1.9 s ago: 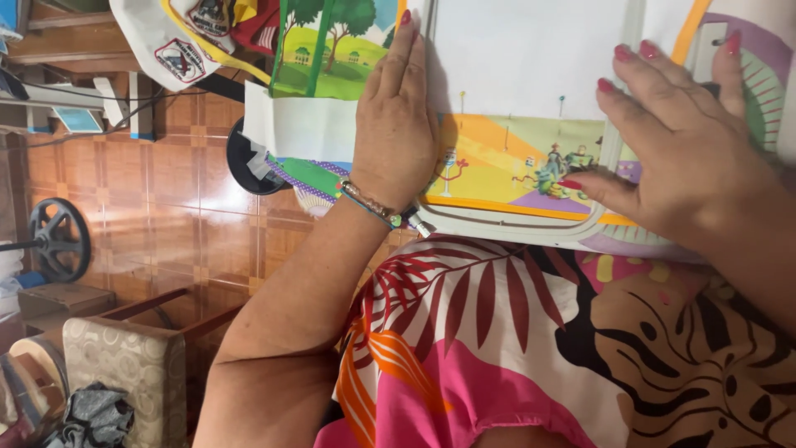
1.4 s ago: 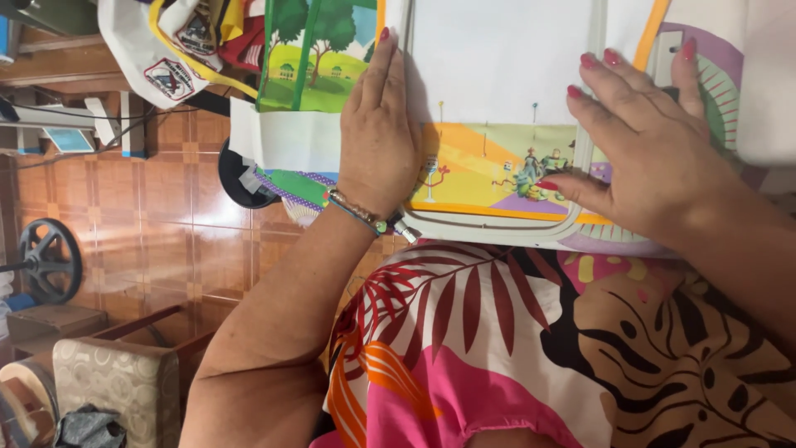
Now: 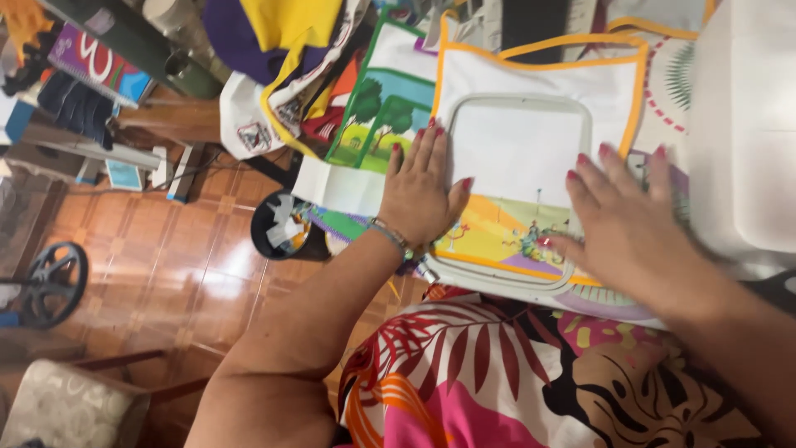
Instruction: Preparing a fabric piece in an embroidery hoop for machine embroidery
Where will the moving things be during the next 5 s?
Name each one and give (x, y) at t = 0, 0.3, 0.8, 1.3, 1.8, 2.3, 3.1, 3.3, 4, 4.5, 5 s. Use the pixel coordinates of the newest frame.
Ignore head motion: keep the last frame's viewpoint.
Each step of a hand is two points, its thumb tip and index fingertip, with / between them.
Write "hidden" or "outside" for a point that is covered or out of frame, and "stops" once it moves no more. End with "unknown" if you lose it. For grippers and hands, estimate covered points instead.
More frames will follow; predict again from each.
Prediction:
left hand: (468, 180)/(444, 134) (469, 176)/(445, 131) (498, 214)/(478, 152) (508, 240)/(516, 219) (506, 299)/(550, 274) (511, 295)/(555, 275) (435, 283)/(418, 310) (452, 294)/(460, 298) (438, 277)/(459, 298) (457, 278)/(454, 307) (446, 276)/(460, 298)
right hand: (540, 234)/(564, 172) (476, 150)/(454, 123) (456, 142)/(432, 131) (490, 140)/(435, 126) (481, 134)/(435, 129) (477, 140)/(437, 135) (485, 145)/(438, 134) (485, 144)/(439, 134) (483, 142)/(436, 135) (490, 142)/(440, 134) (491, 146)/(441, 135)

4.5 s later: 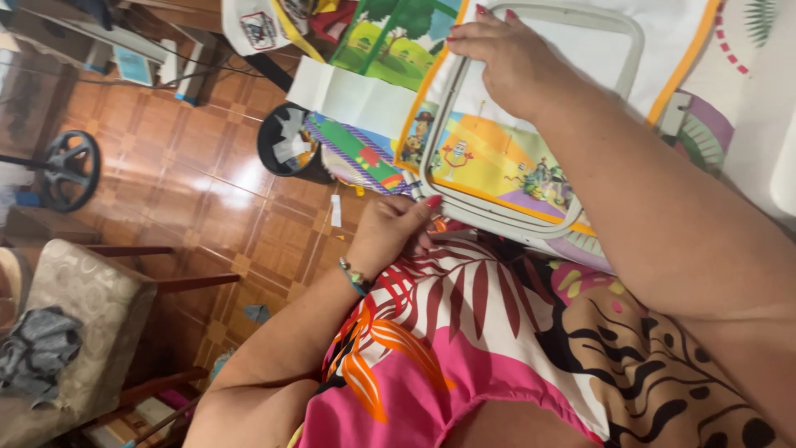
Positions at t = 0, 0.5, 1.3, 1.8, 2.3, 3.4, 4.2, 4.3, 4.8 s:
gray plastic embroidery hoop: (530, 121) (529, 121) (528, 120) (530, 121) (531, 117) (527, 121) (522, 121) (523, 121) (525, 105)
white cartoon-print bib with orange trim: (542, 102) (539, 103) (538, 104) (540, 106) (541, 101) (540, 101) (538, 97) (539, 101) (538, 86)
left hand: (436, 205)/(429, 234) (427, 201)/(438, 226) (421, 201)/(445, 230) (430, 210)/(416, 212) (466, 201)/(452, 191) (507, 184)/(524, 147) (490, 111)/(467, 55) (494, 112)/(469, 56) (507, 122)/(471, 52)
right hand: (503, 61)/(448, 44) (503, 66)/(450, 45) (498, 66)/(449, 44) (497, 65)/(451, 45) (496, 61)/(451, 41) (493, 62)/(442, 44) (509, 29)/(476, 1) (517, 23)/outside (540, 33)/(534, 17)

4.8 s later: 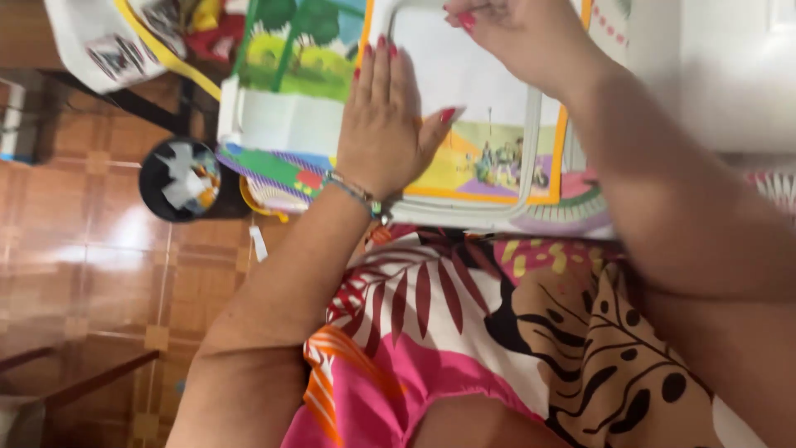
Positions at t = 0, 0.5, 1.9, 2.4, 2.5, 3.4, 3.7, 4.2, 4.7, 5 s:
gray plastic embroidery hoop: (458, 100) (459, 109) (458, 97) (457, 94) (458, 101) (455, 102) (455, 109) (456, 118) stops
white cartoon-print bib with orange trim: (465, 80) (462, 98) (460, 87) (460, 89) (463, 92) (460, 79) (461, 87) (461, 95) stops
left hand: (452, 118)/(397, 56) (432, 115)/(400, 58) (487, 222)/(514, 201) (484, 219)/(513, 197) (483, 221)/(513, 200) (494, 201)/(521, 172) (511, 198)/(514, 147) (474, 180)/(489, 130) (394, 124)/(355, 129) (392, 121)/(347, 123)
right hand: (460, 28)/(451, 14) (434, 165)/(423, 83) (542, 164)/(575, 192) (527, 189)/(565, 208) (529, 212)/(559, 224) (554, 155)/(567, 171) (529, 137)/(571, 153) (535, 138)/(571, 147) (522, 146)/(573, 171) (516, 148)/(557, 166)

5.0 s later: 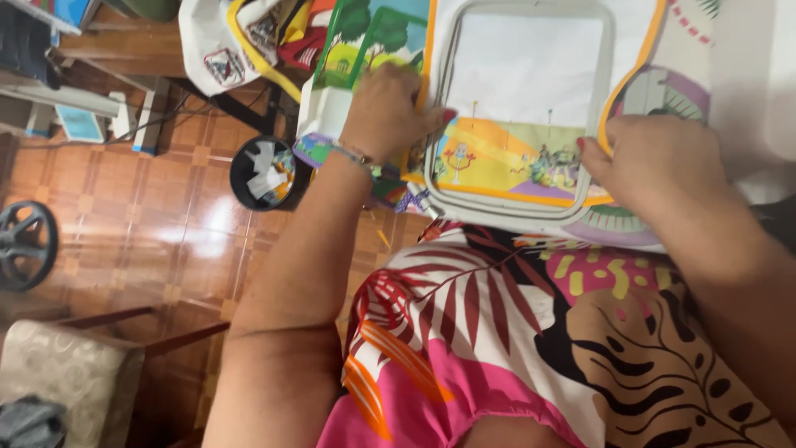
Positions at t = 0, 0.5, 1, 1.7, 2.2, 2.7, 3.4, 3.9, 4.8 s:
white cartoon-print bib with orange trim: (527, 90) (527, 81) (534, 92) (524, 81) (526, 90) (529, 80) (531, 87) (525, 89) (531, 74)
left hand: (453, 114)/(411, 114) (435, 109)/(432, 126) (450, 135)/(454, 137) (451, 99)/(428, 124) (460, 130)/(452, 86) (468, 142)/(453, 74) (483, 154)/(450, 72) (482, 157)/(450, 73) (473, 156)/(446, 78)
right hand: (579, 144)/(624, 165) (597, 147)/(605, 179) (604, 156)/(598, 169) (602, 158)/(600, 161) (591, 149)/(647, 171) (552, 170)/(580, 97) (464, 39)/(453, 7) (522, 81)/(560, 6) (490, 63)/outside

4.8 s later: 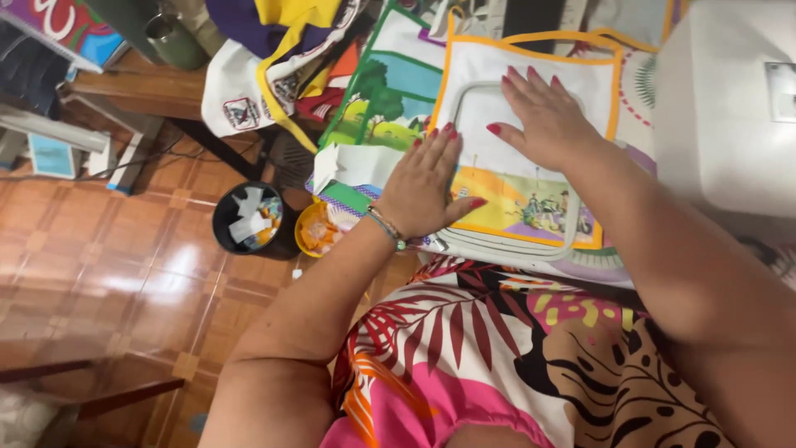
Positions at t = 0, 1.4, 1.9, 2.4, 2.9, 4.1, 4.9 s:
left hand: (481, 204)/(457, 139) (484, 198)/(460, 139) (433, 173)/(439, 140) (465, 222)/(472, 199) (472, 230)/(471, 214) (447, 198)/(453, 186) (440, 252)/(446, 269)
right hand: (493, 131)/(506, 83) (493, 216)/(482, 175) (528, 216)/(518, 195) (568, 270)/(561, 242) (563, 260)/(564, 237) (688, 246)/(687, 230) (467, 221)/(445, 195)

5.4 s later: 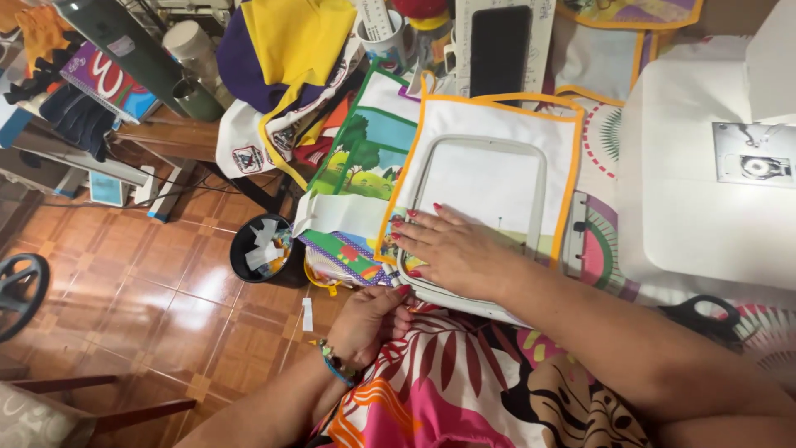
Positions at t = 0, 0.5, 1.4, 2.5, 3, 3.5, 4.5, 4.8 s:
white cartoon-print bib with orange trim: (483, 197) (484, 197) (482, 199) (478, 200) (466, 198) (470, 190) (476, 201) (476, 201)
small gray hoop clip: hidden hidden hidden (530, 126) (522, 126) (489, 121) (466, 193) (475, 192)
left hand: (403, 291)/(408, 301) (399, 292)/(411, 305) (407, 286)/(416, 306) (440, 153)/(440, 148) (403, 169)/(405, 171) (409, 244)/(396, 221) (401, 234)/(392, 218) (404, 238)/(391, 222)
right hand: (417, 271)/(392, 237) (414, 270)/(394, 238) (420, 267)/(394, 240) (566, 160)/(552, 167) (523, 134)/(530, 121) (489, 136)/(494, 118) (463, 208)/(459, 194) (473, 205)/(463, 189)

